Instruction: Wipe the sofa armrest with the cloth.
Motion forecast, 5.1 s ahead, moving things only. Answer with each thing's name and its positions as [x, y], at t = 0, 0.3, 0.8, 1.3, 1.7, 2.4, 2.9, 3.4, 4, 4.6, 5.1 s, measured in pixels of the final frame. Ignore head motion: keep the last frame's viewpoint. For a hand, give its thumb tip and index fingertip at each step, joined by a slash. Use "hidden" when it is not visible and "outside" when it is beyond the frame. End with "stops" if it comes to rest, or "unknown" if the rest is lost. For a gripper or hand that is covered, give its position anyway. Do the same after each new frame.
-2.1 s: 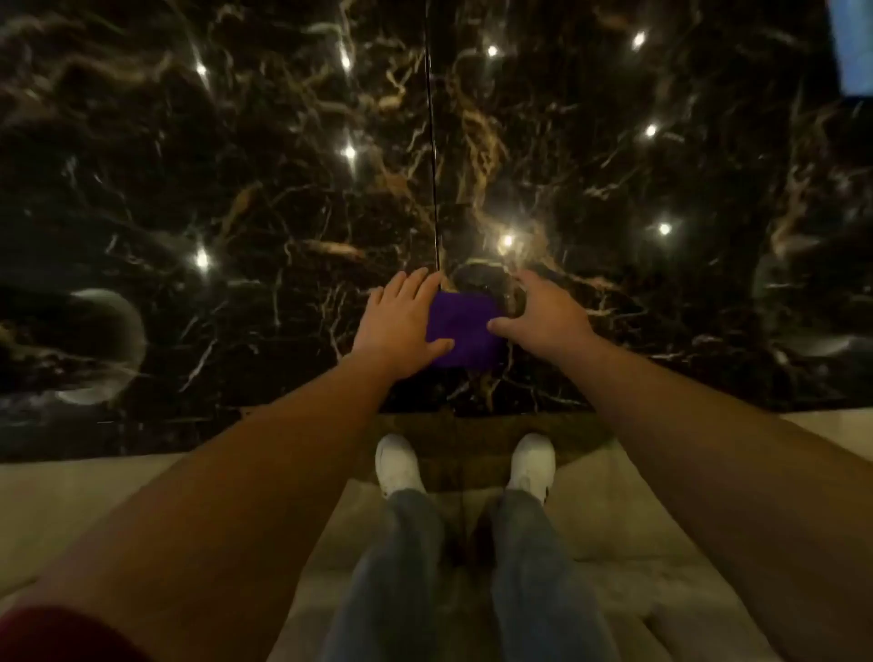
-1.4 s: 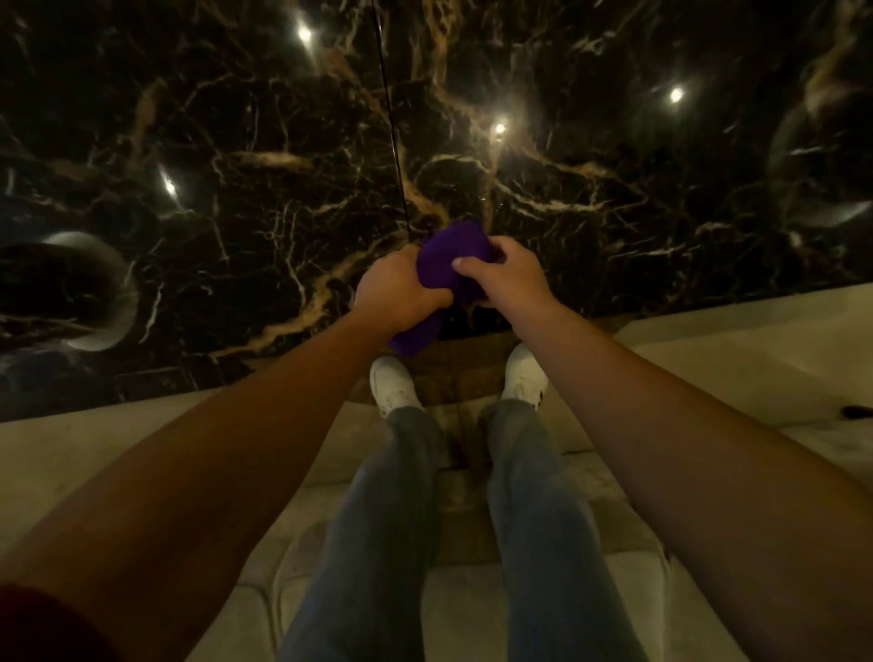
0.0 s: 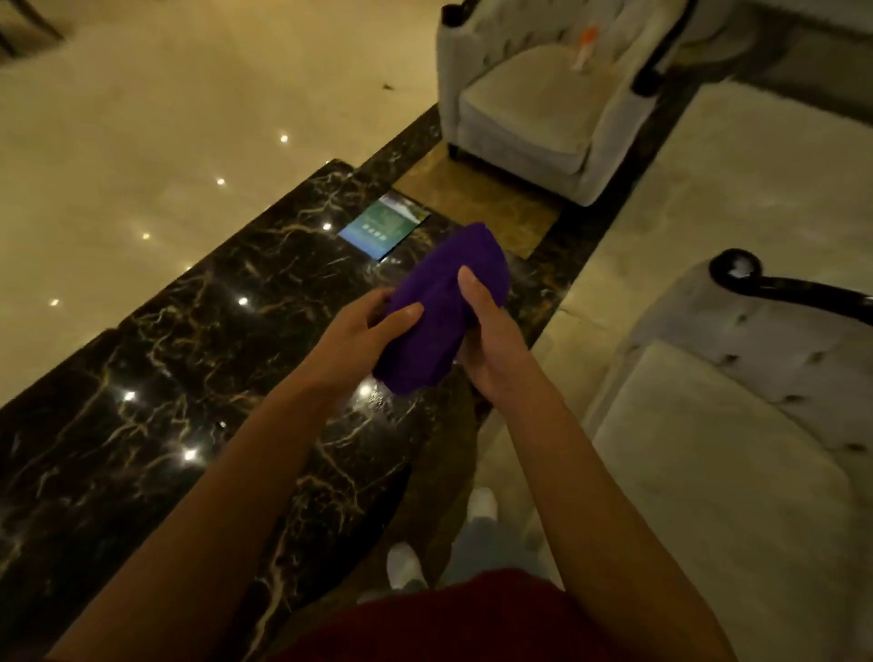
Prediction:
purple cloth: [439, 311] [598, 311] [733, 266] [780, 249] [790, 247] [785, 232] [734, 244] [804, 269] [779, 265] outside outside
left hand: [418, 305]/[423, 296] [574, 296]/[591, 300] [696, 264]/[695, 278] [774, 240]/[773, 229] [780, 236]/[786, 235] [690, 268]/[689, 253] [698, 273]/[695, 268] [707, 249]/[712, 252] [746, 259]/[753, 252] [809, 283]/[802, 287] outside
right hand: [449, 271]/[442, 273] [615, 296]/[576, 291] [740, 247]/[719, 251] [792, 237]/[772, 251] [811, 232]/[834, 251] [773, 233]/[796, 230] [719, 257]/[726, 251] [800, 268]/[812, 271] [776, 271]/[773, 266] outside outside

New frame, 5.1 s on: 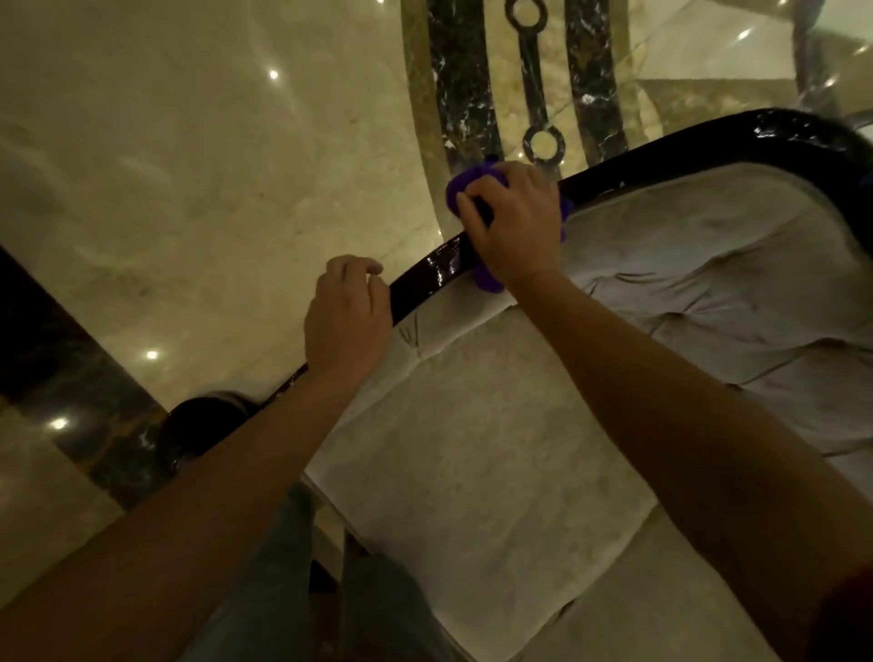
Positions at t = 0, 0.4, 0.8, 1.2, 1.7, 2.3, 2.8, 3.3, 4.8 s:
purple cloth: [494, 218] [477, 215] [458, 223] [592, 168] [714, 122] [836, 156] outside outside [548, 177]
left hand: [368, 278]/[376, 273] [375, 268]/[374, 278] [369, 266]/[367, 288] [399, 249]/[389, 286] [527, 190]/[488, 215] [599, 158]/[558, 178] [660, 128]/[613, 165] [645, 132]/[604, 162] [463, 221]/[442, 230]
right hand: [466, 194]/[475, 198] [443, 228]/[451, 227] [427, 240]/[432, 236] [555, 154]/[564, 157] [673, 98]/[681, 103] [846, 92]/[837, 109] outside outside [529, 196]/[531, 172]

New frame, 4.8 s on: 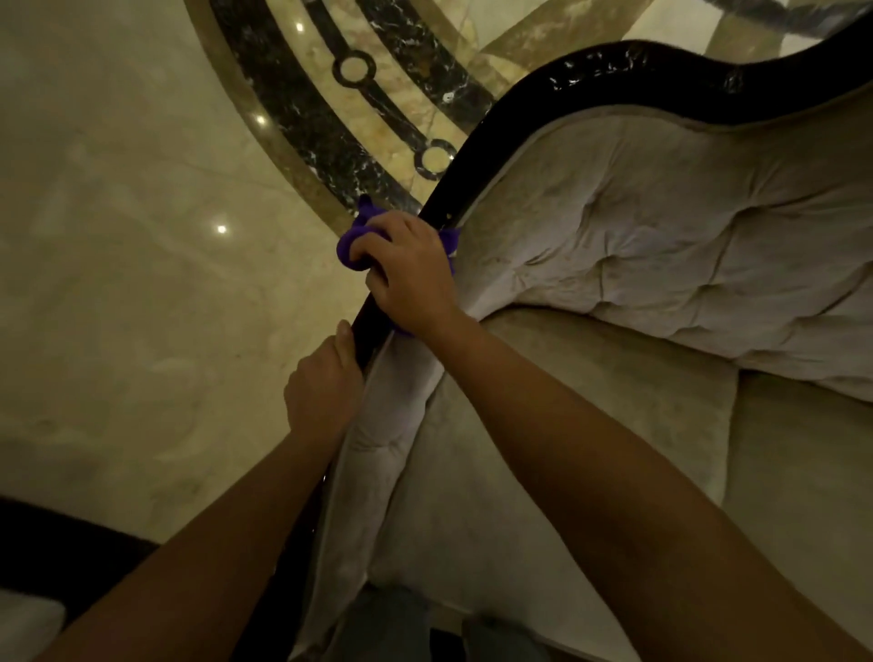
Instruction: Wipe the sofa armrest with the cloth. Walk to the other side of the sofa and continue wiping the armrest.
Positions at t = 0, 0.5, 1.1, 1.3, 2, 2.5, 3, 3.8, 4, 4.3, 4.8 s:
purple cloth: [385, 250] [368, 298] outside outside hidden hidden hidden hidden hidden outside outside
left hand: [341, 329]/[340, 337] [320, 330]/[302, 314] outside/[696, 627] outside unknown
right hand: [381, 274]/[368, 256] [376, 343]/[365, 320] outside outside outside unknown

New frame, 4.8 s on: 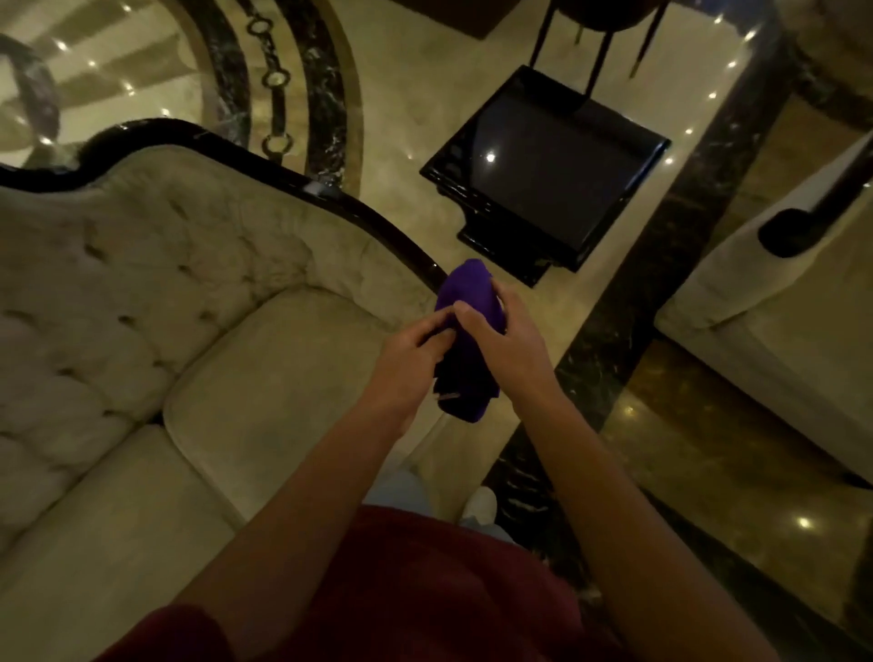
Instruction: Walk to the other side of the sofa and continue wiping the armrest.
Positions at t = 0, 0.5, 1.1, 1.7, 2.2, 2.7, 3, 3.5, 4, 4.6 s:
purple cloth: [467, 341] [480, 270] [458, 268] [451, 276] [416, 249] [388, 237] [365, 220] [330, 205] [302, 190] [228, 157]
left hand: [447, 328]/[463, 307] [391, 272]/[405, 272] [382, 284]/[386, 286] [396, 293]/[385, 295] [383, 269]/[367, 250] [332, 241]/[314, 226] [339, 238]/[314, 227] [313, 241]/[297, 225] [279, 232]/[248, 198] [198, 204]/[164, 170]
right hand: [458, 299]/[485, 275] [480, 247]/[487, 240] [460, 261]/[466, 257] [447, 271]/[452, 262] [416, 240]/[426, 227] [378, 232]/[389, 210] [352, 217]/[361, 192] [308, 201]/[310, 183] [280, 190]/[282, 172] [215, 162]/[207, 134]

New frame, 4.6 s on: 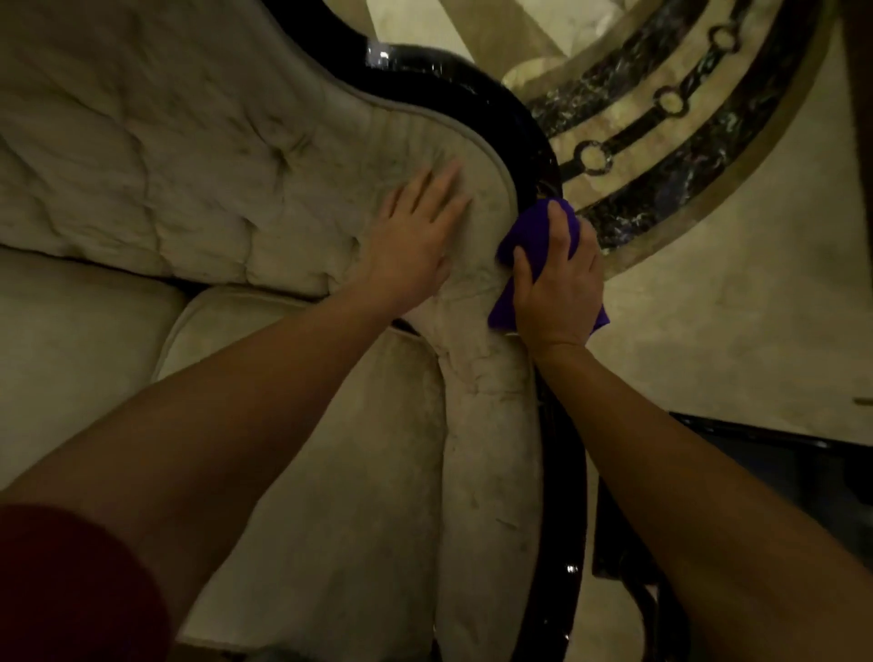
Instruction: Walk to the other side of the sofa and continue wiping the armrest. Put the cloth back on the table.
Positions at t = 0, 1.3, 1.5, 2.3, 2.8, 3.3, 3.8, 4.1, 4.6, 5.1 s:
purple cloth: [542, 263] [445, 94] [443, 97] [313, 2] [459, 113] [520, 214] [542, 383] [632, 495] outside hidden
left hand: [443, 264]/[462, 193] outside outside outside outside [342, 111]/[314, 15] [440, 397]/[414, 337] [435, 428]/[423, 405] outside unknown
right hand: [521, 251]/[560, 212] [392, 59]/[412, 23] [371, 47]/[385, 44] outside [407, 43]/[435, 59] [514, 172]/[560, 149] [533, 349]/[579, 329] [563, 469]/[589, 427] outside outside

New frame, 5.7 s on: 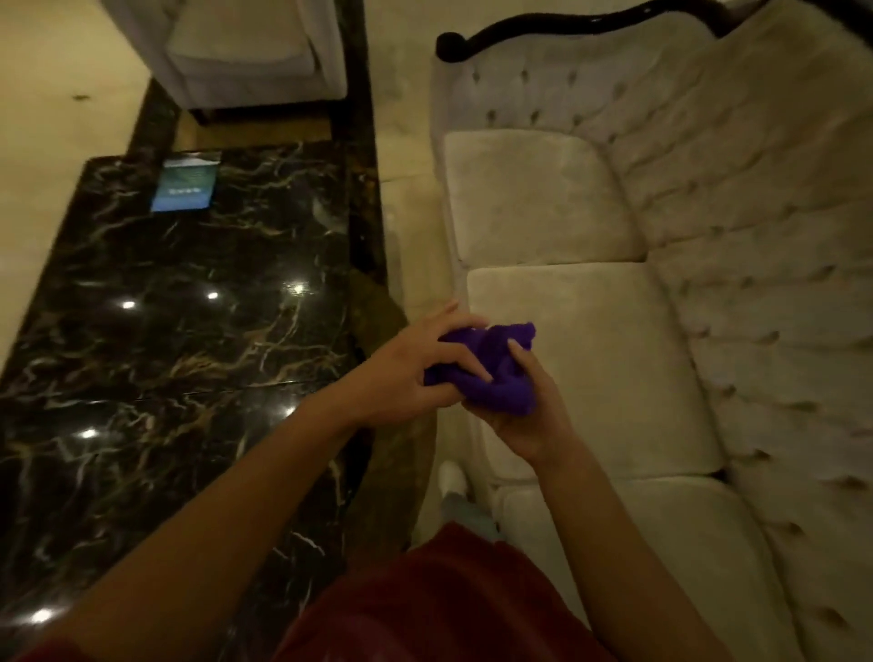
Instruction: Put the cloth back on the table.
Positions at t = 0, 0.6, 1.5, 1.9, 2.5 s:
purple cloth: [490, 369] [343, 256] [231, 216] [245, 290] [305, 370]
left hand: [468, 394]/[484, 374] [313, 231]/[313, 220] [195, 221]/[196, 219] [220, 307]/[223, 312] [295, 389]/[299, 397]
right hand: [506, 343]/[473, 342] [399, 266]/[392, 307] [229, 189]/[244, 214] [240, 272]/[247, 285] [300, 354]/[297, 348]

